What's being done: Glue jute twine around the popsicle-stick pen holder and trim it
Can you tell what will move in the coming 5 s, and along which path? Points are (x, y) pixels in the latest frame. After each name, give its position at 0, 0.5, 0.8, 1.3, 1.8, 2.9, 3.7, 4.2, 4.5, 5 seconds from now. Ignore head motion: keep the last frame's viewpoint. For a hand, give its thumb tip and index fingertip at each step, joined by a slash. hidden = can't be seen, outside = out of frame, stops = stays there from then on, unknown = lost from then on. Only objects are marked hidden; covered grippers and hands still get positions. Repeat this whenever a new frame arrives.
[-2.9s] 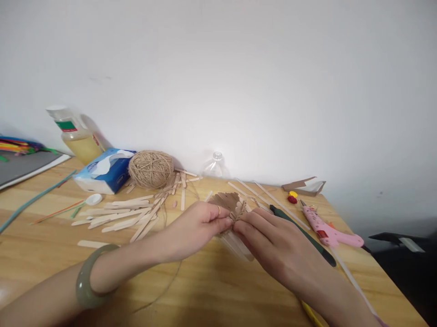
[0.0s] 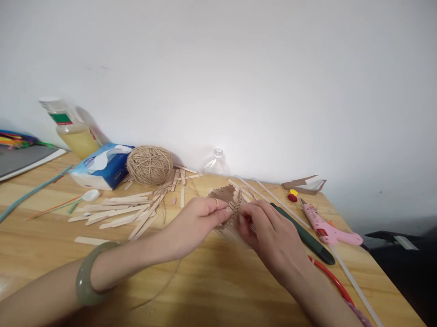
popsicle-stick pen holder: (231, 216) (227, 236) (228, 238) (228, 222) (230, 238) (229, 248) (232, 236) (229, 229) (230, 228) (246, 233)
braided jute twine: (236, 209) (234, 212) (238, 214) (235, 193) (234, 213) (238, 212) (233, 216) (233, 212) (233, 213) (243, 197)
left hand: (233, 209)/(224, 227) (231, 208)/(221, 229) (235, 211)/(221, 231) (220, 194)/(216, 212) (229, 207)/(217, 226) (239, 213)/(228, 233) (232, 212)/(220, 238) (231, 215)/(224, 241) (230, 217)/(222, 241) (232, 216)/(218, 243)
right hand: (246, 213)/(239, 219) (247, 229)/(233, 224) (242, 229)/(236, 233) (269, 217)/(263, 224) (244, 224)/(235, 221) (245, 223)/(238, 231) (251, 236)/(233, 226) (246, 231)/(232, 224) (243, 228)/(233, 223) (282, 210)/(272, 220)

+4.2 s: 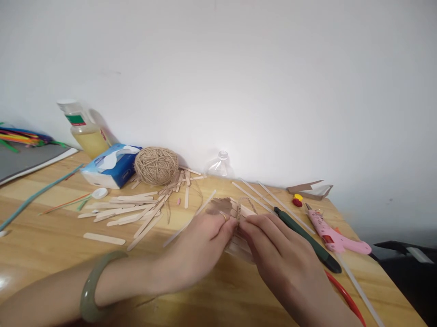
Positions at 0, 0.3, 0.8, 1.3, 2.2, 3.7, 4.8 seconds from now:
popsicle-stick pen holder: (234, 231) (235, 230) (251, 236) (254, 247) (251, 257) (240, 249) (237, 253)
braided jute twine: (238, 214) (238, 215) (248, 199) (253, 211) (249, 223) (242, 220) (243, 222)
left hand: (236, 217)/(228, 243) (234, 219)/(227, 243) (237, 218)/(223, 244) (246, 222)/(250, 244) (247, 230)/(248, 242) (251, 219)/(238, 234) (244, 226)/(238, 240)
right hand: (251, 233)/(236, 227) (247, 230)/(238, 226) (287, 214)/(277, 224) (278, 221)/(260, 216) (270, 222)/(256, 226) (247, 221)/(249, 218) (245, 229)/(249, 226)

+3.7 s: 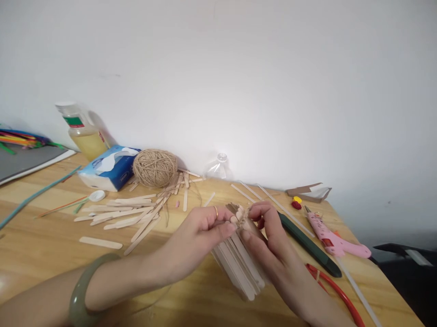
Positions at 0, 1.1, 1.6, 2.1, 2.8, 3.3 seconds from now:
popsicle-stick pen holder: (239, 253) (236, 258) (242, 256) (237, 249) (236, 248) (231, 216)
braided jute twine: (240, 224) (242, 226) (244, 225) (238, 219) (236, 220) (221, 198)
left hand: (250, 223)/(236, 239) (242, 230)/(237, 245) (244, 225)/(240, 238) (238, 220)/(235, 234) (237, 219)/(233, 233) (227, 201)/(224, 208)
right hand: (246, 225)/(247, 222) (244, 233)/(248, 230) (250, 229)/(250, 227) (239, 228)/(244, 218) (238, 229)/(243, 217) (294, 197)/(290, 200)

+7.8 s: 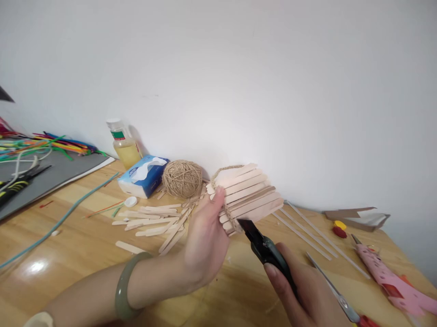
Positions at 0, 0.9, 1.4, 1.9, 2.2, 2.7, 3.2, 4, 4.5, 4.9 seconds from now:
dark green utility knife: (268, 253) (274, 253) (278, 253) (274, 255) (273, 256) (271, 257) (270, 258) (273, 268) (272, 269) (286, 253)
left hand: (225, 184)/(236, 168) (225, 185)/(233, 167) (224, 184)/(235, 168) (222, 183)/(239, 169) (219, 184)/(233, 171) (222, 184)/(233, 175) (227, 185)/(241, 179) (224, 183)/(241, 174) (225, 183)/(242, 174) (225, 183)/(246, 175)
right hand: (266, 261)/(268, 277) (270, 260)/(275, 274) (272, 261)/(274, 272) (269, 263)/(275, 276) (268, 264)/(272, 274) (267, 269)/(272, 274) (267, 265)/(269, 271) (266, 258)/(268, 283) (267, 257)/(268, 285) (285, 255)/(289, 284)

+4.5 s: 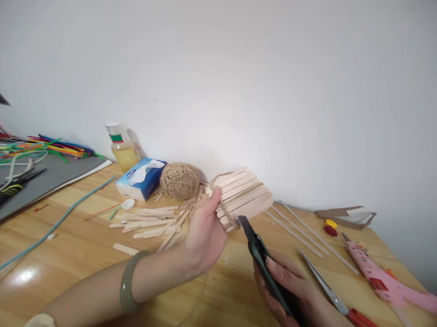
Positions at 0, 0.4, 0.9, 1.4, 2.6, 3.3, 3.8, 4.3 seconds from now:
popsicle-stick pen holder: (239, 196) (243, 198) (241, 192) (249, 219) (243, 250) (233, 237) (259, 273) (243, 272)
braided jute twine: (225, 210) (225, 210) (216, 182) (242, 192) (228, 247) (221, 227) (267, 232) (256, 231)
dark green utility knife: (265, 264) (277, 248) (270, 251) (294, 264) (269, 240) (306, 261) (294, 261) (296, 268)
left hand: (220, 184)/(236, 175) (220, 183)/(240, 176) (222, 188)/(227, 172) (246, 200)/(250, 207) (239, 197)/(227, 210) (217, 257)/(219, 254) (258, 221)/(247, 246) (256, 223)/(259, 215)
right hand: (261, 253)/(262, 280) (276, 250)/(281, 277) (265, 259)/(273, 272) (282, 246)/(284, 279) (274, 242)/(279, 263) (295, 238)/(289, 235) (297, 267)/(279, 242) (277, 272)/(263, 244)

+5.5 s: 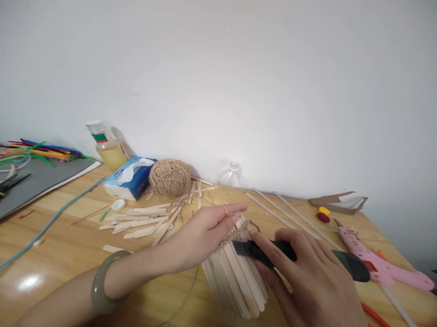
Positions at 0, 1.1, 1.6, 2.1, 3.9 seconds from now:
popsicle-stick pen holder: (234, 270) (246, 252) (247, 259) (246, 256) hidden
dark green utility knife: (287, 253) (284, 258) (283, 261) (286, 261) (295, 263)
left hand: (238, 215)/(246, 206) (239, 218)/(243, 206) (242, 223)/(248, 207) (237, 218)/(242, 201) unknown
right hand: (266, 259)/(252, 233) (272, 258)/(275, 253) (270, 257)/(273, 252) (272, 261)/(278, 256) (274, 257)/(284, 257)

